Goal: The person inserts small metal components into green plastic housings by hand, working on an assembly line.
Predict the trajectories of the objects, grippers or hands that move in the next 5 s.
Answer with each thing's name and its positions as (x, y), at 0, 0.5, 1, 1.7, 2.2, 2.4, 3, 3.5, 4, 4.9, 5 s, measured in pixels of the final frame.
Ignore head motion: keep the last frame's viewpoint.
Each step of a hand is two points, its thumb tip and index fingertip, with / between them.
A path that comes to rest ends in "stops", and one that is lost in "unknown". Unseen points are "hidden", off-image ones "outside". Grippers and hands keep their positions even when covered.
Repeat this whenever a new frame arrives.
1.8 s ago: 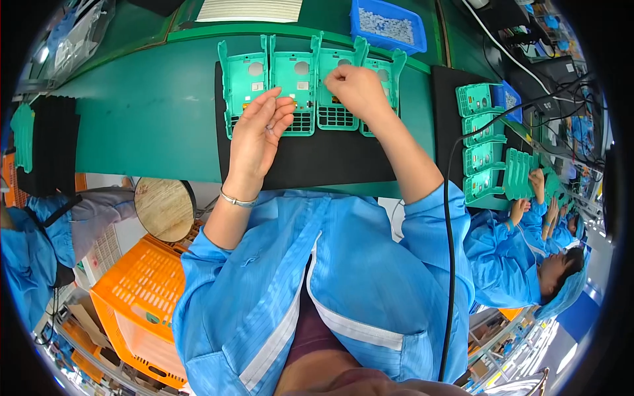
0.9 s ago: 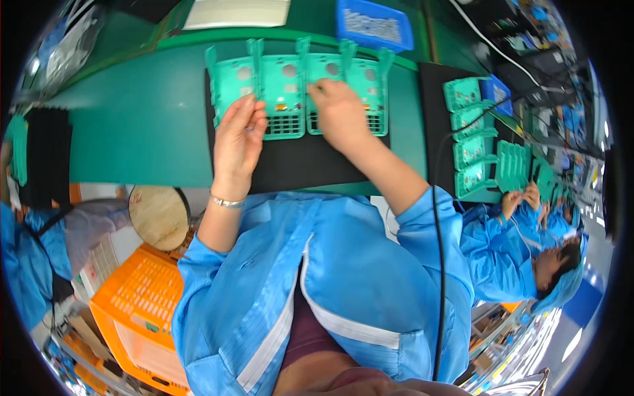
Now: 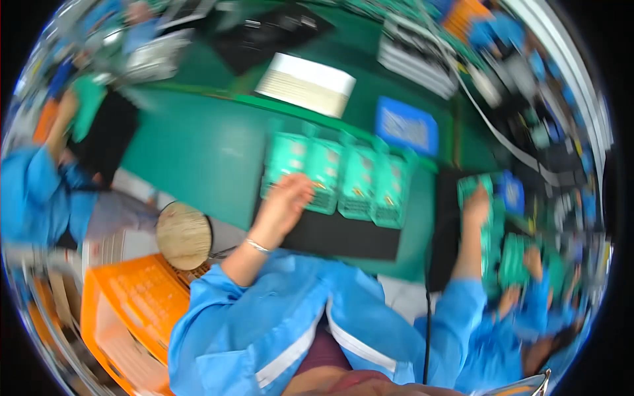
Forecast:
handful of small components: hidden hidden hidden (284, 205) (276, 201) (273, 200) (254, 196) stops
left hand: (301, 181)/(303, 177) (292, 173)/(296, 170) (280, 178)/(283, 173) (287, 184)/(293, 183) (290, 186)/(297, 184) (276, 179)/(288, 174) (252, 176)/(264, 171) (247, 172)/(258, 165) (241, 170)/(262, 162) (248, 172)/(260, 166) (247, 171)/(260, 165)
right hand: (475, 194)/(479, 182) (477, 185)/(478, 178) (447, 190)/(447, 174) (304, 188)/(303, 181) (307, 188)/(309, 188) (317, 168)/(319, 168) (317, 163)/(320, 162) (324, 177)/(314, 165) (276, 188)/(273, 183) (283, 156)/(288, 157) (284, 156)/(289, 158)

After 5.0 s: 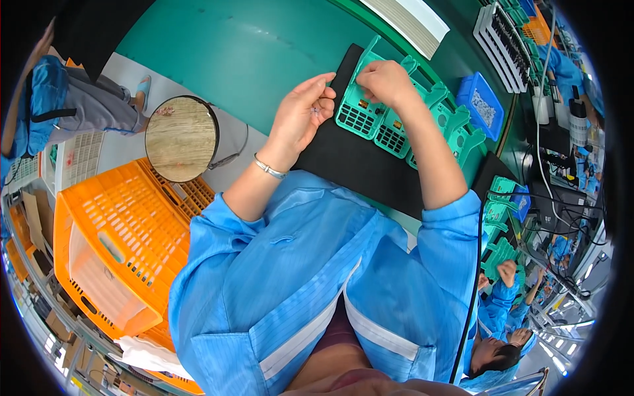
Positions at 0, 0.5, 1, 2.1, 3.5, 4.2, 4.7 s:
black mat with four green housings: (390, 144) (390, 144) (390, 144) (390, 144) (426, 201) (425, 198) (424, 196)
left hand: (320, 79)/(333, 77) (322, 79)/(335, 78) (309, 78)/(320, 79) (330, 98)/(333, 91) (399, 133)/(402, 129) (401, 139)/(402, 133) (402, 139)/(404, 133)
right hand: (362, 77)/(363, 81) (359, 83)/(365, 82) (354, 111)/(353, 91) (452, 185)/(449, 179) (452, 230)/(451, 224) stops

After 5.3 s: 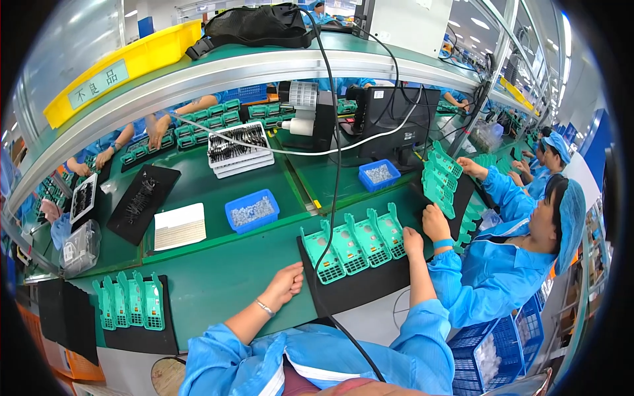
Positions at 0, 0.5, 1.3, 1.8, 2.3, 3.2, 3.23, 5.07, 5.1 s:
black mat with four green housings: (134, 313) (134, 313) (134, 313) (134, 313) (147, 314) (241, 296) stops
handful of small components: hidden hidden (171, 344) (168, 355) (170, 348) (237, 306) (237, 306) hidden hidden
left hand: (299, 269)/(302, 264) (233, 281)/(238, 274) (157, 333)/(160, 322) (153, 344)/(155, 338) (154, 336)/(161, 323) (217, 288)/(236, 279) (218, 288)/(236, 279) (218, 295)/(226, 290) (218, 296)/(226, 291)
right hand: (406, 229)/(406, 228) (343, 248)/(337, 243) (194, 307)/(193, 298) (167, 297)/(176, 286) (186, 290)/(192, 290) (235, 292)/(235, 290) (235, 292)/(234, 289) (266, 261)/(271, 259) (266, 261)/(272, 259)

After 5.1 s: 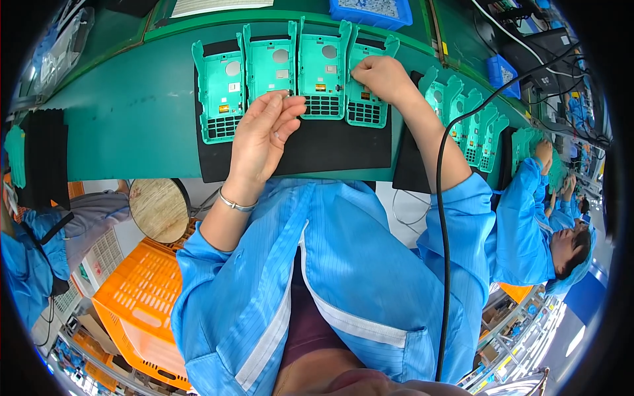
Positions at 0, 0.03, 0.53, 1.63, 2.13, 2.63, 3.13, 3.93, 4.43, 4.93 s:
left hand: (273, 98)/(287, 92) (272, 100)/(287, 93) (278, 97)/(289, 88) (284, 105)/(293, 99) (240, 103)/(257, 98) (232, 101)/(243, 95) (229, 104)/(238, 97) (233, 107)/(241, 102) (211, 110)/(217, 105) (199, 116)/(203, 109)
right hand: (355, 72)/(360, 73) (355, 72)/(360, 74) (355, 74)/(359, 75) (310, 97)/(312, 95) (314, 68)/(314, 65) (323, 79)/(311, 69) (290, 92)/(282, 79) (251, 105)/(255, 101) (268, 75)/(274, 74) (267, 70)/(272, 69)

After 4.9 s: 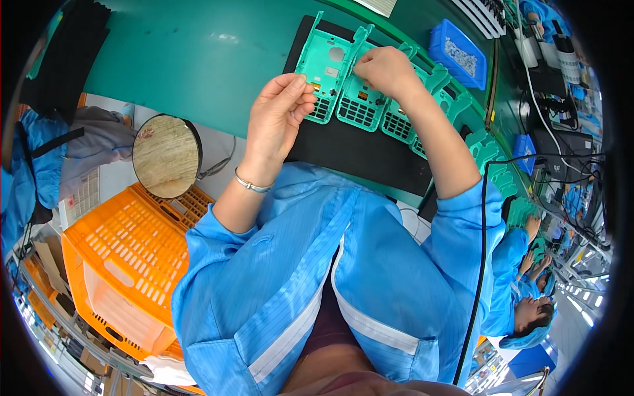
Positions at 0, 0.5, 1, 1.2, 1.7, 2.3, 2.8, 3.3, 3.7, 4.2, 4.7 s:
left hand: (297, 81)/(302, 77) (293, 80)/(300, 78) (297, 75)/(305, 70) (294, 73)/(303, 69) (286, 75)/(295, 73) (278, 77)/(294, 74) (286, 88)/(285, 77) (284, 94)/(281, 83) (290, 108)/(284, 93) (293, 104)/(286, 88) (280, 88)/(275, 72)
right hand: (361, 70)/(362, 71) (360, 73)/(359, 74) (369, 85)/(362, 73) (371, 93)/(360, 75) (322, 88)/(318, 79) (318, 62)/(319, 62) (318, 61)/(322, 64) (315, 60)/(320, 65) (318, 63)/(325, 69) (329, 80)/(321, 65) (347, 119)/(340, 100)

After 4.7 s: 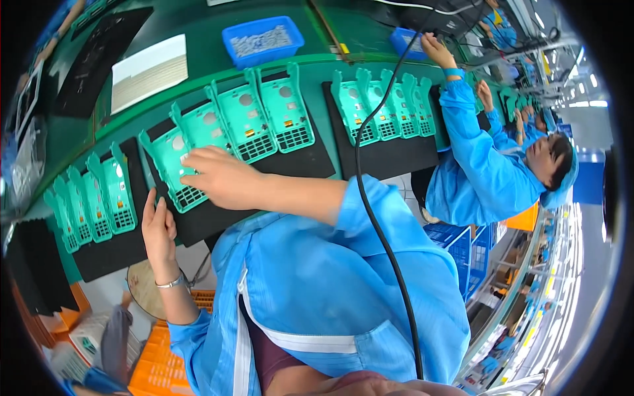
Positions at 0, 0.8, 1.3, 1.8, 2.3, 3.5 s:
black mat with four green housings: (382, 124) (373, 127) (382, 142) (393, 144) (402, 118) (391, 102)
black mat with four green housings: (238, 153) (238, 153) (238, 153) (238, 153) (238, 153) (225, 154)
left hand: (162, 201)/(156, 190) (149, 192)/(149, 186) (151, 188)/(148, 180) (344, 141)/(337, 142) (354, 61)/(355, 56) (161, 187)/(155, 179)
right hand: (211, 184)/(192, 178) (427, 139)/(425, 145) (431, 171)/(423, 165) (427, 170)/(422, 164) (421, 166)/(418, 157) (316, 173)/(310, 142)

